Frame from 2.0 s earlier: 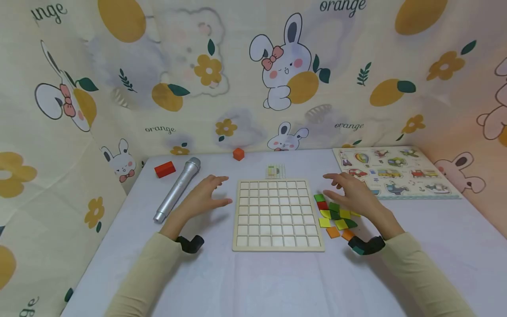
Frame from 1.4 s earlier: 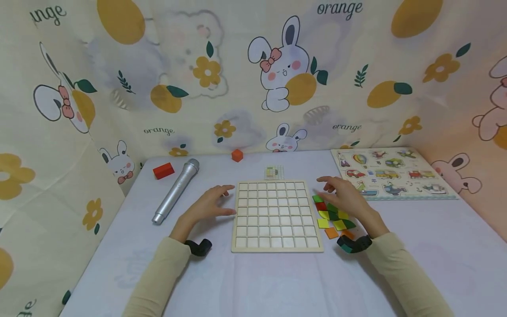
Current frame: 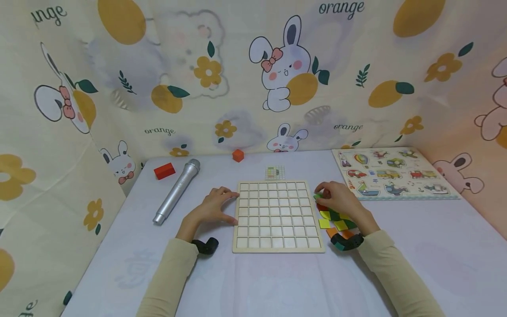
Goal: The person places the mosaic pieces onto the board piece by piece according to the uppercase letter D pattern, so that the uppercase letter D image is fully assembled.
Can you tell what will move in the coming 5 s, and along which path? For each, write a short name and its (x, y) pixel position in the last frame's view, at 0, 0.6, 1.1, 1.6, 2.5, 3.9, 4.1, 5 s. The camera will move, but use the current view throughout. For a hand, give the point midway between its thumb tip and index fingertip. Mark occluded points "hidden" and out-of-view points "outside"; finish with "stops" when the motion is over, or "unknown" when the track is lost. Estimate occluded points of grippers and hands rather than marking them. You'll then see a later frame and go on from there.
light green square tile: (318, 196) (318, 194) (279, 185) (255, 193) stops
light green square tile: (334, 208) (334, 208) (334, 208) (334, 208) (334, 208) (333, 207) (333, 206) (283, 189)
right hand: (320, 197) (321, 194) (283, 185) (258, 192) (260, 188) (336, 208) (335, 207) (287, 189)

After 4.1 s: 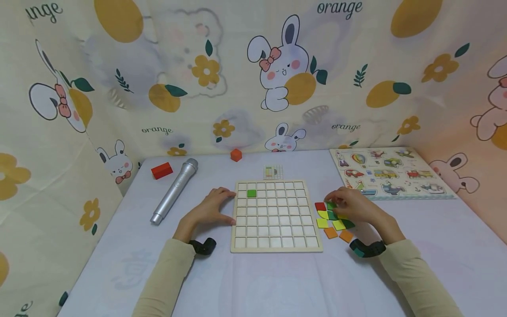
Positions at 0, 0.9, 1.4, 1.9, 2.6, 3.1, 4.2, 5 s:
light green square tile: (330, 206) (281, 188) (260, 193) stops
yellow square tile: (353, 212) (353, 212) (353, 212) (353, 212) hidden hidden (353, 211) (288, 187)
right hand: (333, 207) (285, 189) (266, 193) (267, 194) (315, 195) (331, 207) (357, 212) (294, 189)

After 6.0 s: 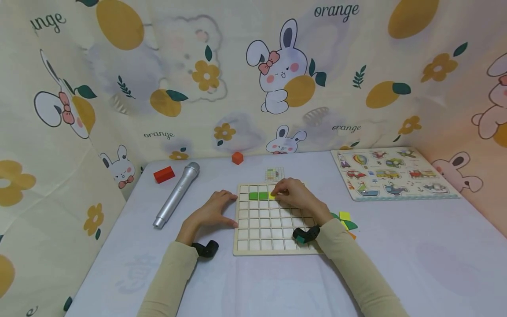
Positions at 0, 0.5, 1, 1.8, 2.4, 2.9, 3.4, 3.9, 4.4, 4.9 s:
dark green quarter-circle tile: (335, 218) (335, 218) (335, 218) (333, 212) (288, 197) (283, 204) stops
red square tile: (322, 208) (322, 208) (322, 208) (322, 208) (322, 208) (322, 208) (322, 208) (322, 208) (321, 207) (319, 198)
right hand: (278, 196) (293, 189) (325, 204) (336, 211) (294, 193) (287, 201) (292, 197) (322, 200) (323, 206) (320, 199)

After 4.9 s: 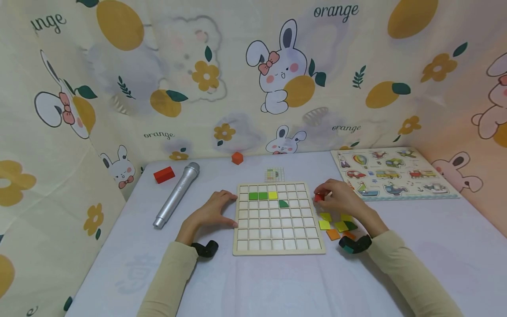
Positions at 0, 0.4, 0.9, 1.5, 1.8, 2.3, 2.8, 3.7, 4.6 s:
red square tile: (318, 198) (292, 204) (284, 212) stops
dark green quarter-circle tile: (351, 225) (351, 225) (351, 225) (351, 225) (351, 225) (351, 225) (349, 225) (353, 231) (324, 216)
right hand: (320, 199) (295, 205) (288, 215) (290, 211) (306, 201) (343, 215) (352, 224) (356, 230) (327, 218)

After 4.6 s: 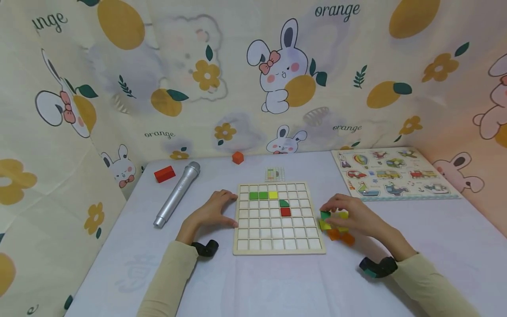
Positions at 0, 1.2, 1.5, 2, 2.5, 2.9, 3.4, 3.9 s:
dark green quarter-circle tile: (325, 216) (286, 222) stops
yellow quarter-circle tile: (326, 216) (326, 216) (326, 216) (326, 216) (325, 216) (326, 214) (324, 209) (285, 226)
right hand: (328, 218) (292, 224) (293, 218) (324, 206) (330, 217) (329, 214) (326, 212) (289, 228)

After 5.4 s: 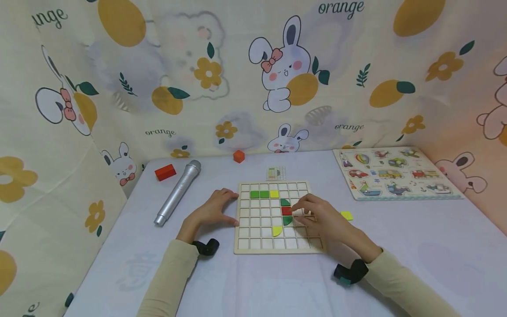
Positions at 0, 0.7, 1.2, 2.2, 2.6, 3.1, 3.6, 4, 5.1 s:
orange square tile: (334, 234) (334, 234) (335, 234) (298, 225) (271, 230) (265, 233) stops
right hand: (299, 217) (335, 230) (340, 236) (302, 227) (274, 231) (271, 235) (272, 236) (275, 225) (349, 234)

